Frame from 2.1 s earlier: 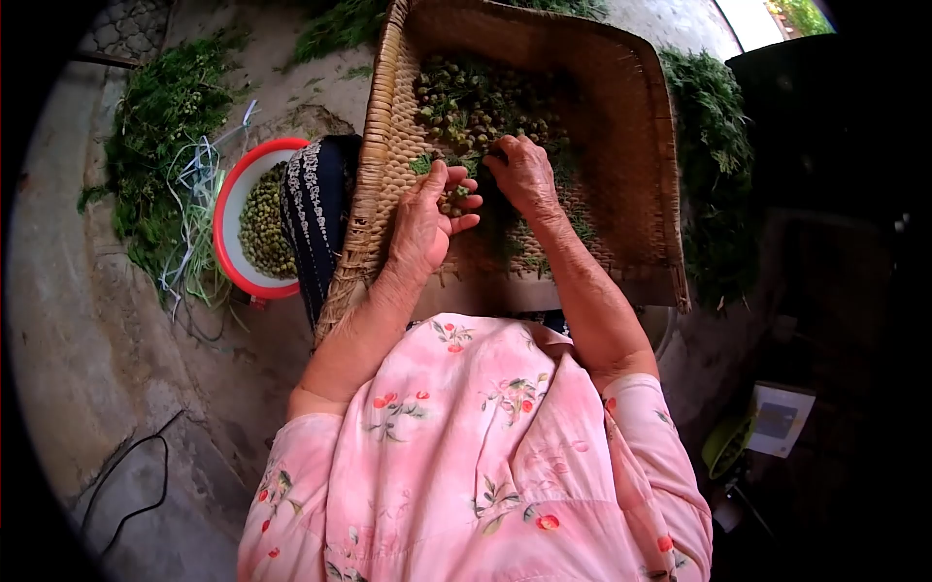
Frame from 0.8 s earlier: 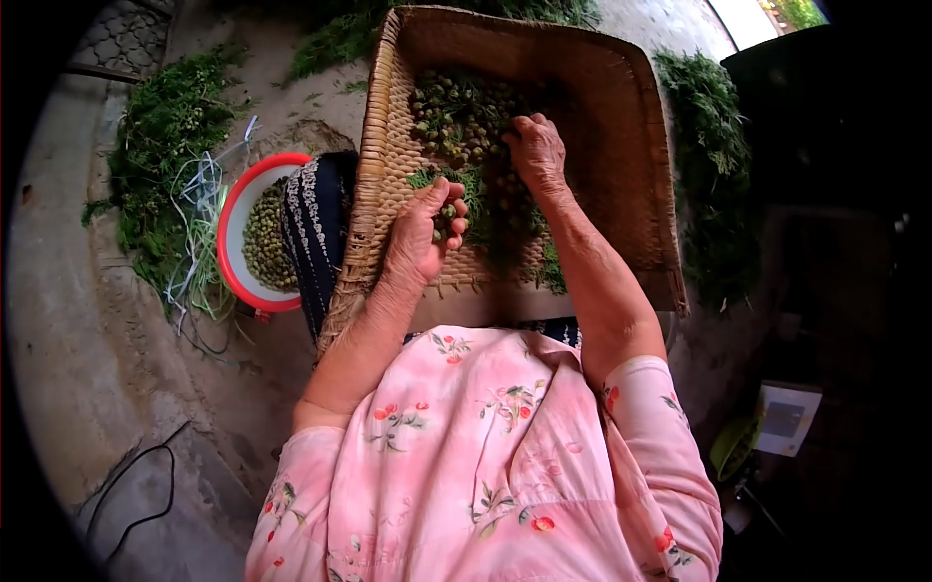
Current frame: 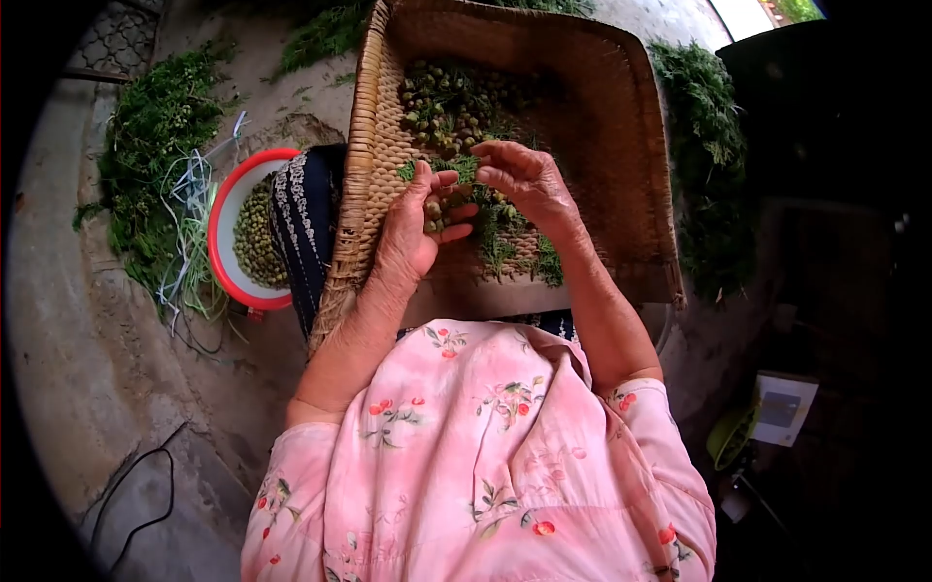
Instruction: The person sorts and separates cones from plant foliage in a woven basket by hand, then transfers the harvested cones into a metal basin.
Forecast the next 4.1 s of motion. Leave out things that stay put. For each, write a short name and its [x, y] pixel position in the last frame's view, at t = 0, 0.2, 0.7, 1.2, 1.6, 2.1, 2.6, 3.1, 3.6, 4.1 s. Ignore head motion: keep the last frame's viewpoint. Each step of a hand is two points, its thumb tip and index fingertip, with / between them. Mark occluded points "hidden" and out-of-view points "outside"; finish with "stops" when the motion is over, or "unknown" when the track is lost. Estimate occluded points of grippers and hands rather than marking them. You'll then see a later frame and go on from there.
left hand: [421, 161]/[456, 177] [429, 166]/[452, 184] [427, 164]/[449, 178] [422, 164]/[451, 182] [425, 166]/[447, 184] [429, 167]/[451, 181] [430, 167]/[452, 181] [429, 168]/[451, 180] [423, 166]/[445, 182] [447, 178]/[465, 195]
right hand: [482, 180]/[477, 159] [505, 141]/[501, 127] [496, 166]/[499, 149] [566, 146]/[564, 140] [545, 161]/[553, 152] [505, 170]/[502, 151] [503, 183]/[500, 161] [499, 176]/[501, 163] [462, 201]/[457, 182] [532, 177]/[535, 173]

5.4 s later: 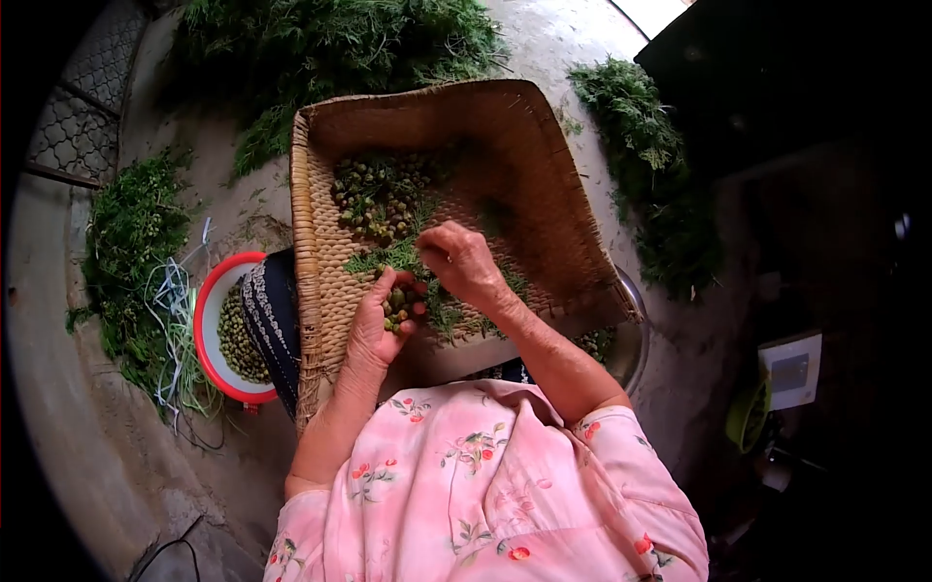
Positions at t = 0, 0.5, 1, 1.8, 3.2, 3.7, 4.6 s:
woven basket: [444, 233] [444, 233] [444, 233] [444, 233] [460, 244] [447, 250] [440, 243]
handful of green cones: [398, 307] [400, 309] [412, 316] [407, 311] [587, 364] hidden hidden
left hand: [386, 267]/[404, 278] [391, 273]/[408, 282] [403, 277]/[424, 286] [398, 272]/[411, 282] [341, 246]/[312, 203] [319, 242]/[289, 184] [432, 281]/[431, 270]
right hand: [427, 251]/[424, 241] [470, 260]/[465, 258] [447, 276]/[443, 267] [429, 281]/[429, 273] [609, 335]/[587, 347] [608, 361]/[598, 365] [472, 300]/[471, 285]

